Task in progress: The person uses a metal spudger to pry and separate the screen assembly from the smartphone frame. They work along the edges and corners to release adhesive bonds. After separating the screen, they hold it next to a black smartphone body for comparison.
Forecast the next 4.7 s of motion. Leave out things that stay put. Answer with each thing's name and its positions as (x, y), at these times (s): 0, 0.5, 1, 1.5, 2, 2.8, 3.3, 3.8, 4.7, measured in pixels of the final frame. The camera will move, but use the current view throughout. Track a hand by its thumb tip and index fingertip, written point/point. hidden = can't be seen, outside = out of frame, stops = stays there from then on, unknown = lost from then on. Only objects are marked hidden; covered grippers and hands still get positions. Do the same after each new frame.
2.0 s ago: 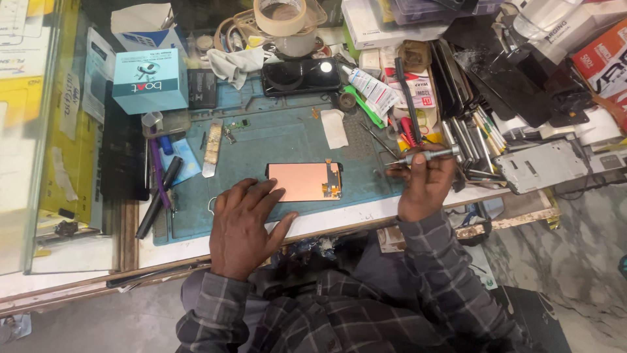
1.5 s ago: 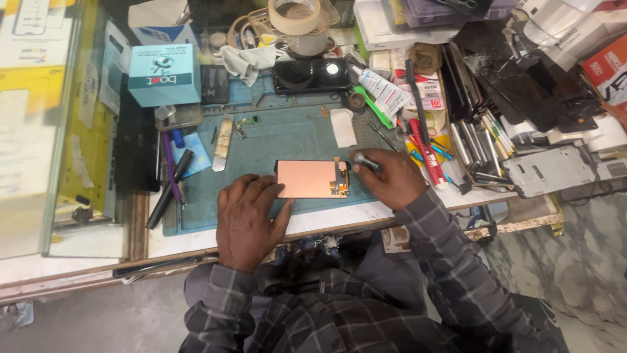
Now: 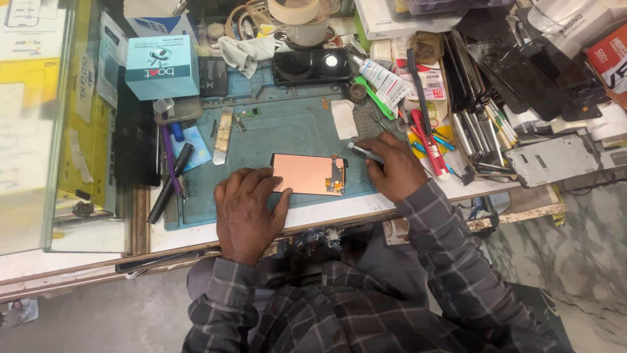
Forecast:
copper-backed phone screen assembly: (308, 175) (310, 175) (299, 169) (297, 172) (282, 172) (294, 173) (292, 170) (282, 175) (284, 184)
small grey precision screwdriver: (366, 153) (336, 137) (336, 126) stops
left hand: (286, 192)/(277, 180) (290, 193)/(276, 183) (270, 187)/(271, 169) (283, 185)/(269, 168) (231, 197)/(232, 186) (275, 177)/(264, 165) (281, 187)/(274, 176) (278, 191)/(271, 185) (291, 202)/(279, 179)
right hand: (368, 161)/(358, 143) (339, 144)/(337, 131) (424, 121)/(422, 102) (377, 135)/(375, 120) (333, 183)/(335, 174) (341, 190)/(344, 187) (387, 194)/(392, 192) (343, 196)/(346, 193) (314, 200)/(319, 179)

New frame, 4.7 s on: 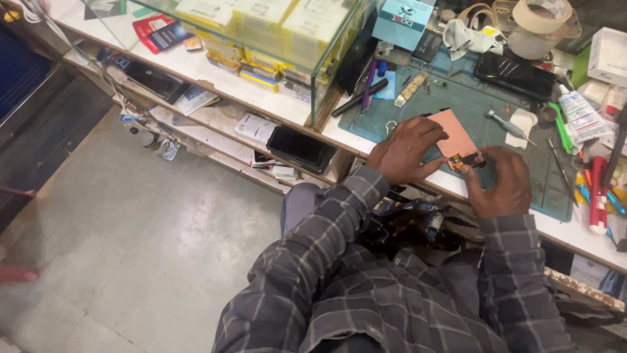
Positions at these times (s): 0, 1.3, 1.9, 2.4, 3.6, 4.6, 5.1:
copper-backed phone screen assembly: (455, 139) (464, 139) (477, 139) (465, 122) stops
flat metal spudger: hidden hidden (492, 133) (552, 194) (515, 190) (497, 181) (500, 184)
left hand: (441, 161)/(443, 138) (362, 74)/(356, 75) (476, 134)/(469, 132) (481, 170)/(498, 144) (460, 162)/(471, 150) (460, 161)/(471, 150) unknown
right hand: (465, 170)/(483, 152) (473, 168)/(494, 147) (487, 179)/(490, 163) (526, 176)/(529, 165) (489, 178)/(493, 170) (484, 166)/(485, 158) (484, 170)/(489, 162)

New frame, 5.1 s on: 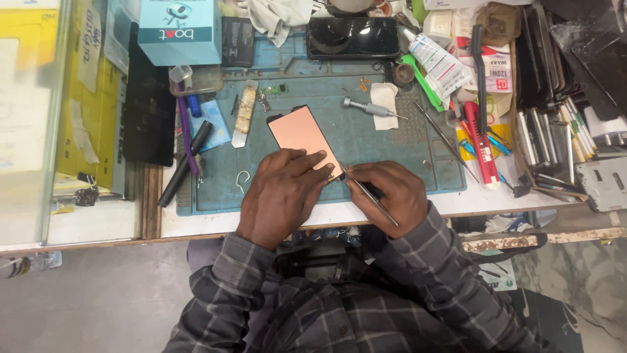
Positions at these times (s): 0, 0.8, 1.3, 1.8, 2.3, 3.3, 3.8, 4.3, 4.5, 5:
flat metal spudger: (370, 197) (363, 193) (363, 194) (362, 191) (370, 185) (365, 187) (377, 185) (389, 181) (382, 190) (391, 186)
right hand: (350, 186)/(351, 175) (344, 177)/(343, 166) (343, 176)/(341, 165) (343, 176)/(342, 165) (347, 175)/(346, 159) (343, 176)/(344, 164) (352, 169)/(353, 158) (360, 169)/(362, 161) (351, 187)/(351, 178) (359, 183)/(361, 175)

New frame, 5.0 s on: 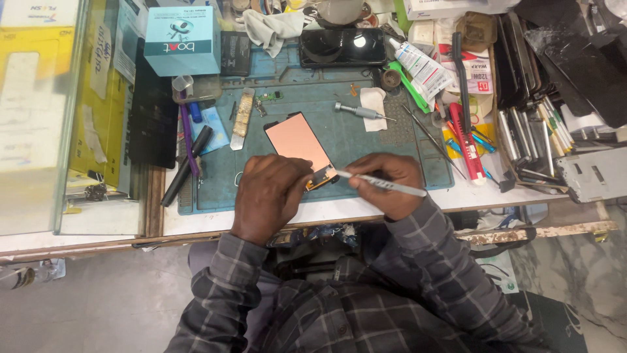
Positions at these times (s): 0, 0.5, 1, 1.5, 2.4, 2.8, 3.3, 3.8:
flat metal spudger: (382, 183) (379, 175) (376, 177) (375, 177) (377, 177) (371, 181) (383, 174) (371, 176)
left hand: (307, 179)/(308, 172) (278, 165)/(285, 150) (326, 194)/(322, 166) (326, 192)/(321, 170) (326, 191)/(321, 170) (323, 187)/(317, 166) (305, 172)/(306, 166) (321, 187)/(326, 166)
right hand: (352, 181)/(354, 174) (351, 167)/(353, 154) (350, 175)/(353, 168) (348, 175)/(350, 170) (349, 170)/(353, 165) (343, 179)/(344, 170) (352, 171)/(354, 163) (345, 171)/(348, 165)

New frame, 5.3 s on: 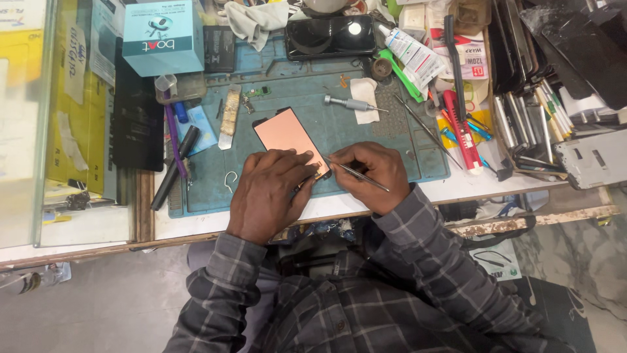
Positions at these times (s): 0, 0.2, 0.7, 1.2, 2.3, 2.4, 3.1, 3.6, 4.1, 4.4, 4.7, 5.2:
flat metal spudger: (360, 176) (361, 177) (358, 178) (360, 177) (358, 178) (357, 178) (362, 177) (363, 177) (363, 177) (368, 176) (366, 183) (374, 161)
left hand: (312, 183)/(313, 167) (312, 182)/(313, 168) (312, 182)/(313, 168) (312, 182)/(313, 168) (311, 182)/(312, 168) (311, 182)/(312, 168) (310, 182)/(313, 167) (311, 182)/(312, 168) (312, 182)/(313, 168) (312, 182)/(313, 168) (312, 183)/(310, 169) (268, 159)/(267, 163)
right hand: (334, 169)/(337, 162) (337, 171)/(341, 165) (333, 169)/(338, 164) (334, 171)/(340, 165) (334, 172)/(340, 165) (334, 174)/(339, 166) (335, 171)/(340, 162) (337, 173)/(340, 162) (337, 170)/(344, 163) (340, 168)/(347, 163) (334, 183)/(338, 178) (340, 157)/(344, 147)

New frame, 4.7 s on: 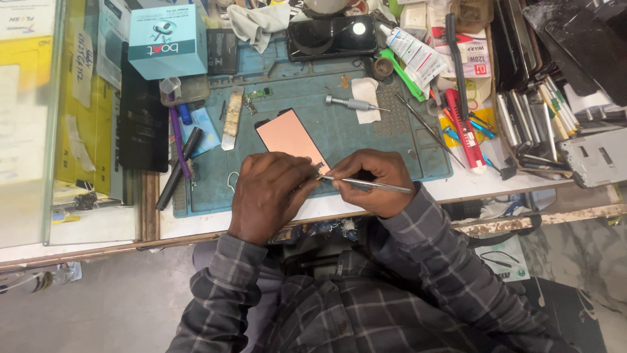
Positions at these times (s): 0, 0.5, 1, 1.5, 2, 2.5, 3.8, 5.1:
flat metal spudger: (367, 183) (375, 161) (355, 160) (346, 166) (349, 163) (347, 160) (350, 154) (365, 157)
left hand: (313, 184)/(311, 169) (269, 160)/(268, 164) (301, 173)/(284, 146) (305, 172)/(285, 146) (307, 172)/(283, 147) (307, 172)/(285, 146) (307, 173)/(285, 146) (307, 174)/(290, 146)
right hand: (336, 184)/(340, 179) (342, 157)/(346, 148) (329, 156)/(331, 151) (324, 159)/(328, 152) (324, 158)/(330, 154) (325, 154)/(328, 149) (324, 149)/(328, 147) (328, 157)/(334, 153)

